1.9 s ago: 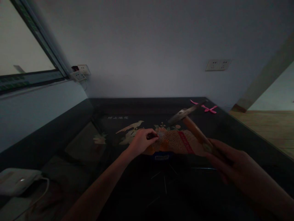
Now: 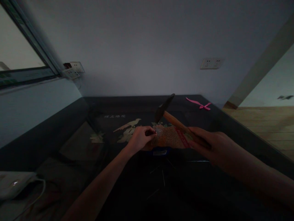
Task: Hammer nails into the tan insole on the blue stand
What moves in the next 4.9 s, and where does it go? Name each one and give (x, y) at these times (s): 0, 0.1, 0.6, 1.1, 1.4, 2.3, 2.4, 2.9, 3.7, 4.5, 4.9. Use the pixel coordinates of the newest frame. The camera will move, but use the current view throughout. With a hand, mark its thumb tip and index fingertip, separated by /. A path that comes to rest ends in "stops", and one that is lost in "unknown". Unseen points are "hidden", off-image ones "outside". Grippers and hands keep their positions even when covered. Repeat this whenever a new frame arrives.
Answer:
wooden-handled hammer: (185, 130) (180, 138) (183, 131) (182, 132) (181, 134) (182, 134) (184, 132) (179, 139) (239, 151) (215, 147) (182, 130)
left hand: (155, 135)/(156, 135) (155, 135)/(156, 135) (156, 135)/(156, 136) (155, 135)/(156, 136) (155, 135)/(155, 135) (155, 136)/(155, 136) (155, 136)/(155, 136) (155, 137)/(155, 136) (155, 137)/(156, 128) (153, 134)/(153, 134) (151, 134)/(152, 134)
right hand: (189, 142)/(181, 135) (187, 144)/(178, 139) (188, 143)/(178, 136) (188, 144)/(178, 137) (187, 144)/(177, 138) (188, 144)/(178, 135) (188, 144)/(178, 135) (186, 147)/(176, 140) (229, 154)/(226, 148) (208, 151)/(202, 140) (185, 141)/(177, 135)

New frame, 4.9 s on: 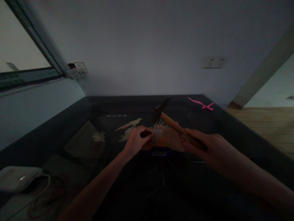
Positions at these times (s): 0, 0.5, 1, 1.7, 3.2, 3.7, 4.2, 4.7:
wooden-handled hammer: (181, 131) (175, 137) (179, 135) (228, 148) (230, 153) (230, 153) (230, 155) (224, 155)
left hand: (151, 134)/(152, 134) (151, 135)/(152, 133) (151, 135)/(152, 135) (151, 136)/(152, 128) (149, 134)/(149, 136) (147, 134)/(148, 130) (152, 175)/(153, 169) (147, 168)/(150, 170)
right hand: (184, 142)/(176, 136) (182, 146)/(172, 141) (185, 146)/(175, 141) (220, 153)/(215, 144) (220, 158)/(218, 148) (221, 157)/(219, 148) (220, 153)/(217, 148) (216, 153)/(213, 152)

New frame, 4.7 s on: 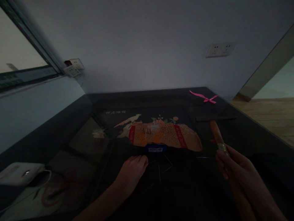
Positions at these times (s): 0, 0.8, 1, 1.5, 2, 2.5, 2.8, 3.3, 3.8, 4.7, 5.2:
wooden-handled hammer: (223, 151) (222, 149) (222, 149) (220, 149) (219, 148) (222, 146) (212, 137) (180, 137) (181, 134) (218, 149) (225, 147)
thin steel nail: (150, 163) (160, 167) (152, 137) (153, 128) (154, 129) stops
left hand: (144, 164)/(147, 166) (157, 166)/(160, 167) (151, 139)/(153, 135) (152, 128)/(153, 123) (152, 130)/(155, 125) (153, 131)/(154, 127) (153, 132)/(153, 132) (153, 132)/(153, 132) (153, 132)/(153, 132) (149, 159)/(157, 155) (140, 189)/(142, 191)
right hand: (214, 149)/(212, 148) (215, 149)/(211, 146) (215, 149)/(211, 147) (212, 148)/(209, 145) (212, 148)/(208, 145) (214, 147)/(211, 142) (207, 149)/(202, 137) (184, 147)/(174, 135) (182, 147)/(173, 135) (212, 148)/(206, 139) (211, 149)/(210, 151)

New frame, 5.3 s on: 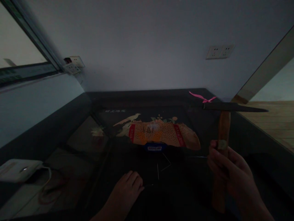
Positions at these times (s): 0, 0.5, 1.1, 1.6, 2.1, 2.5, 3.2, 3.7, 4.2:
wooden-handled hammer: (222, 145) (218, 145) (215, 144) (211, 146) (210, 145) (208, 145) (207, 145) (206, 132) (184, 132)
thin steel nail: (148, 185) (147, 158) (156, 125) (156, 123) (158, 126) (158, 127) (158, 130) stops
left hand: (139, 182)/(139, 187) (138, 155)/(141, 156) (153, 123)/(155, 123) (153, 123)/(155, 123) (156, 126)/(159, 126) (156, 128)/(160, 126) (157, 129)/(159, 127) (158, 129)/(159, 129) (157, 130)/(158, 129)
right hand: (210, 148)/(208, 148) (206, 149)/(204, 148) (204, 148)/(201, 147) (201, 149)/(198, 145) (200, 148)/(198, 145) (199, 149)/(196, 144) (198, 149)/(195, 144) (200, 142)/(201, 145) (192, 141)/(189, 142)

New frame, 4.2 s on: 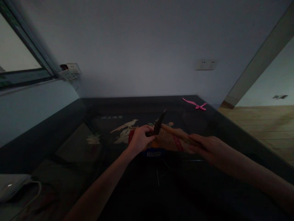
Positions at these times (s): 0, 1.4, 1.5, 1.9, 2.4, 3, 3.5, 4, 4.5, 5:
wooden-handled hammer: (181, 136) (181, 139) (184, 136) (193, 142) (211, 145) (208, 145) (208, 145) (208, 146) (207, 145) (206, 145)
thin steel nail: (158, 177) (158, 177) (158, 177) (158, 177) (158, 177) (158, 177) (160, 161) (163, 140) (160, 130) (160, 132)
left hand: (155, 136)/(156, 135) (155, 136)/(156, 135) (155, 136)/(156, 136) (156, 136)/(157, 132) (151, 141)/(155, 140) (156, 170)/(152, 171) (147, 169)/(149, 169) (159, 143)/(164, 142) (158, 130)/(160, 130) (159, 132)/(160, 132)
right hand: (189, 145)/(186, 146) (186, 147)/(181, 147) (186, 146)/(181, 145) (190, 150)/(189, 151) (205, 146)/(201, 143) (201, 145)/(198, 143) (201, 146)/(197, 142) stops

